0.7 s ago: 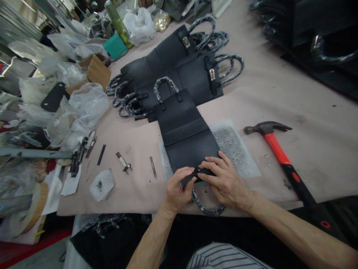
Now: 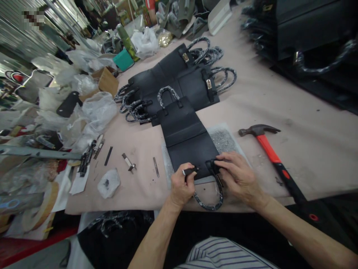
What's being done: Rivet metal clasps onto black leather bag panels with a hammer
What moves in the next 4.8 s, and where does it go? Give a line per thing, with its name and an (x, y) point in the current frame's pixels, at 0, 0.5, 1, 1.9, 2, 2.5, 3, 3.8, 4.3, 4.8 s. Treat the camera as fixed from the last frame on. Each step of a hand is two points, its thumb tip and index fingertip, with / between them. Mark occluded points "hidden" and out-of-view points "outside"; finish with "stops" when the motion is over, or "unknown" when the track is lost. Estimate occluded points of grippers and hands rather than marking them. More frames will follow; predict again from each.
red and black claw hammer: (274, 158) (272, 157) (260, 170) (237, 177) (251, 152) (273, 159) stops
flat black forked punch: (190, 171) (190, 170) (191, 167) (193, 167) (192, 164) (191, 167) (145, 157) (143, 165) stops
thin metal rod punch: (156, 167) (156, 167) (156, 167) (156, 167) (156, 167) (156, 167) (156, 167) (159, 160) (188, 163) (190, 166)
left hand: (192, 173)/(194, 169) (191, 172)/(194, 168) (193, 172)/(195, 169) (192, 171)/(195, 169) (193, 171)/(195, 169) (195, 171)/(195, 169) (151, 161)/(150, 161) (164, 160)/(162, 164) (191, 165)/(191, 165) (191, 167)/(195, 167)
right hand: (225, 169)/(215, 164) (271, 159)/(273, 159) (254, 186)/(263, 190) (240, 188)/(257, 193) (250, 169)/(268, 176) (224, 164)/(222, 149) (206, 173)/(201, 160) stops

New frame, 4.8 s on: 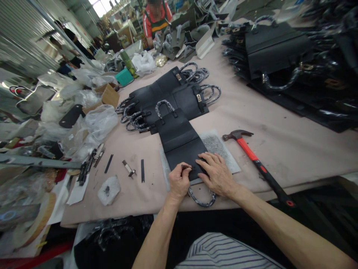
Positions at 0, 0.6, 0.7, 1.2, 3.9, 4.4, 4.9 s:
red and black claw hammer: (253, 157) (253, 162) (252, 162) (224, 173) (223, 189) stops
black leather bag panel with handles: (180, 142) (179, 146) (179, 146) (179, 146) (199, 78) (240, 61) (274, 47)
thin metal rod punch: (186, 168) (191, 168) (190, 169) (192, 167) hidden hidden (157, 172)
right hand: (200, 174)/(195, 162) (249, 166)/(253, 165) (247, 162)/(250, 164) (229, 177)/(241, 182) (291, 11)/(290, 33) unknown

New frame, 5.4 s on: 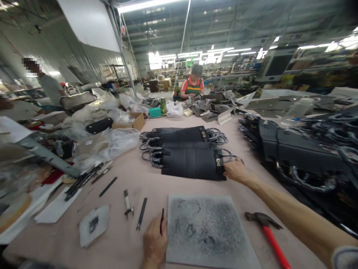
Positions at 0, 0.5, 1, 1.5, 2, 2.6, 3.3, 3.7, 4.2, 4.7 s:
black leather bag panel with handles: (193, 162) (196, 187) (202, 201) (198, 196) (199, 205) (198, 206) (204, 209) (203, 215) (199, 206) (199, 201)
silver pronged punch tool: (128, 204) (128, 204) (128, 204) (128, 204) (128, 204) (128, 204) (141, 209) (150, 212) (173, 235) (175, 239)
left hand: (164, 221)/(164, 217) (164, 220)/(164, 217) (163, 220)/(163, 216) (164, 221)/(164, 216) (164, 221)/(163, 217) (155, 213)/(155, 214) unknown
right hand: (226, 172)/(227, 171) (233, 213)/(239, 219) (215, 240)/(215, 250) (200, 255)/(199, 248) outside/(193, 259) outside/(197, 255) outside/(198, 254) (203, 265)/(200, 252) (205, 259)/(203, 259) (205, 257)/(204, 259)

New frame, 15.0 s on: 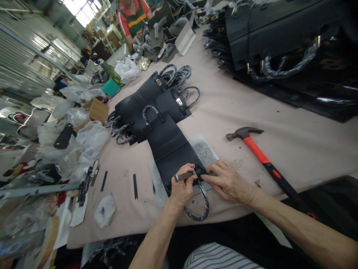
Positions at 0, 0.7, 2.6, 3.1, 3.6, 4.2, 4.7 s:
red and black claw hammer: (263, 158) (260, 161) hidden hidden (241, 173) stops
black leather bag panel with handles: (171, 151) (141, 143) (141, 143) (141, 143) (163, 160) (167, 156) (166, 154)
silver pronged punch tool: (185, 176) (186, 174) hidden hidden (117, 192) (104, 198) (104, 198)
right hand: (211, 180)/(201, 178) (259, 166)/(262, 167) unknown

